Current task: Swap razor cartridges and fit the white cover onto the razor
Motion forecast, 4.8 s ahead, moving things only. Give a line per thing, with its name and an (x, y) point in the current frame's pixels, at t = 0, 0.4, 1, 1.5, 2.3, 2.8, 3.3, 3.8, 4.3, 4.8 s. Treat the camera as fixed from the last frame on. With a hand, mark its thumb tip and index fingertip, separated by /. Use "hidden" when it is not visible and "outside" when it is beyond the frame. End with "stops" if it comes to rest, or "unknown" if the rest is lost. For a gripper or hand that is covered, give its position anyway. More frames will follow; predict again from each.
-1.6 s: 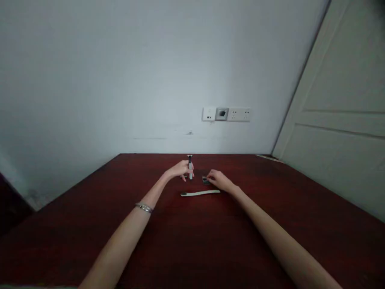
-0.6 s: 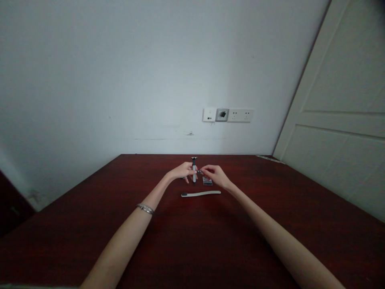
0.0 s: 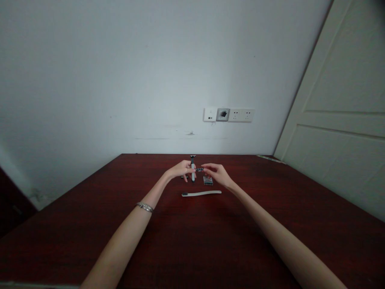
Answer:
green and black razor cartridge: (200, 170) (200, 170) (198, 171) (201, 157) (200, 156) (198, 157) stops
right hand: (204, 169)/(201, 167) (204, 171)/(200, 168) (203, 172)/(200, 170) (205, 158)/(203, 157) (204, 157)/(202, 155) (203, 160)/(201, 157) stops

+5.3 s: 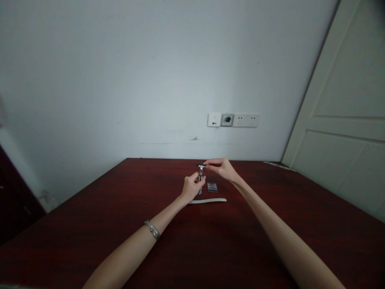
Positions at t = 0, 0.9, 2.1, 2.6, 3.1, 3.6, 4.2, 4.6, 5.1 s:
gray and black razor handle: (200, 178) (197, 170) (201, 183) (202, 187) stops
green and black razor cartridge: (201, 165) (202, 160) (200, 171) (201, 177) stops
green and black razor cartridge: hidden hidden (189, 184) (189, 184) (189, 184) (189, 184) (188, 184) (191, 182) (203, 182)
left hand: (205, 178)/(200, 183) (201, 172)/(200, 177) (186, 162)/(192, 170) (185, 161)/(190, 169) (187, 163)/(190, 169) (185, 178)/(186, 179) (187, 183)/(187, 184) (189, 182)/(190, 183) (200, 183)/(202, 184)
right hand: (207, 167)/(203, 166) (210, 161)/(206, 159) (200, 187)/(203, 191) (200, 191)/(203, 190) (198, 191)/(204, 190) (218, 175)/(223, 182) (221, 179)/(224, 186) (216, 178)/(216, 181) (207, 185)/(205, 182)

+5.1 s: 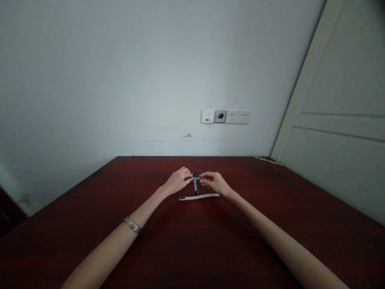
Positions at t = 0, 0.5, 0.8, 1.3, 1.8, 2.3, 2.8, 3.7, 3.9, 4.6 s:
green and black razor cartridge: (196, 178) (197, 179) (198, 180) (197, 180) (194, 174) (196, 175) (206, 173) (205, 183) stops
left hand: (193, 179)/(195, 180) (194, 182)/(196, 181) (195, 182)/(196, 181) (196, 185)/(198, 184) (196, 175)/(196, 175) (197, 176)/(197, 176) (190, 171)/(188, 168) (187, 171)/(185, 170) stops
right hand: (200, 181)/(199, 178) (201, 179)/(198, 179) (201, 178)/(198, 178) (200, 180)/(195, 179) (199, 179)/(197, 177) (199, 179)/(199, 178) (210, 175)/(209, 175) (209, 183)/(209, 183) stops

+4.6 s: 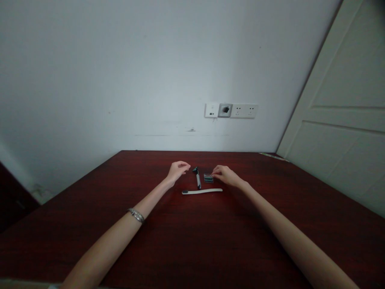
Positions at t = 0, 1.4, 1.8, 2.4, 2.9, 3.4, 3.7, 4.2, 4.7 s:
gray and black razor handle: (199, 180) (199, 180) (199, 180) (199, 180) (199, 177) (199, 176) (203, 170) (272, 166) (284, 179)
green and black razor cartridge: (196, 170) (196, 170) (196, 170) (196, 170) (196, 169) (196, 168) (199, 161) (262, 155) (274, 169)
white toothbrush with dark bristles: (202, 191) (258, 172) (275, 181) (277, 182) stops
left hand: (190, 166)/(189, 166) (189, 170)/(186, 173) (192, 176)/(190, 179) (190, 174)/(190, 177) (183, 170)/(182, 174) (182, 170)/(182, 174) (184, 169)/(184, 173) (207, 182)/(209, 171) (215, 179)/(215, 173)
right hand: (213, 175)/(212, 177) (260, 174)/(259, 175) (273, 182)/(276, 184) (248, 174)/(250, 175) (195, 182)/(199, 180) (197, 182)/(199, 179) (203, 175)/(205, 175) (270, 169)/(274, 175) (284, 181)/(289, 187)

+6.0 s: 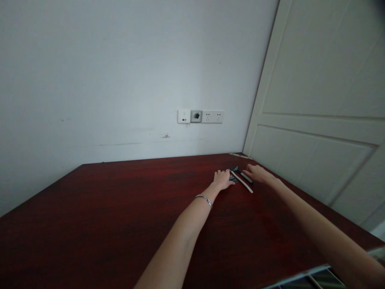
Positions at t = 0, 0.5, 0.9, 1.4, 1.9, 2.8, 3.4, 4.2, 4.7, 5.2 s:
left hand: (236, 184)/(230, 174) (224, 183)/(218, 170) (187, 174)/(184, 165) (166, 173)/(163, 165) (152, 182)/(149, 173) (152, 182)/(149, 178) (147, 181)/(149, 177) (164, 168)/(167, 164) (223, 181)/(220, 170) (233, 182)/(229, 172)
right hand: (243, 171)/(247, 172) (235, 175)/(229, 171) (237, 184)/(225, 176) (235, 184)/(226, 176) (208, 177)/(207, 171) (192, 180)/(190, 177) (192, 179)/(190, 176) (238, 168)/(235, 167) (242, 181)/(242, 182) (242, 184)/(241, 184)

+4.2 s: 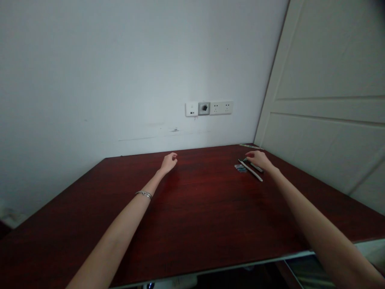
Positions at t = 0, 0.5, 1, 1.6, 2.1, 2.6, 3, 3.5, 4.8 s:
green and black razor cartridge: (241, 169) (241, 169) (241, 168) (223, 162) (194, 169) (194, 172) stops
clear plastic cartridge case: (240, 168) (240, 168) (241, 166) (223, 160) (193, 167) (194, 171) stops
white toothbrush with dark bristles: (251, 170) (251, 168) (253, 168) (247, 168) (215, 164) (205, 162) (198, 160) (180, 160) (168, 178)
left hand: (175, 159)/(177, 156) (233, 171)/(229, 160) (242, 171)/(239, 162) (223, 166)/(220, 155) (194, 171)/(193, 160) (194, 176)/(194, 164) (189, 159)/(189, 158) (182, 152)/(182, 158) (173, 173)/(170, 174)
right hand: (247, 158)/(245, 156) (252, 170)/(252, 171) (252, 173)/(251, 173) (248, 171)/(246, 172) (217, 166)/(214, 168) (208, 166)/(206, 165) (202, 164)/(199, 163) (183, 167)/(180, 165) (247, 163)/(247, 162)

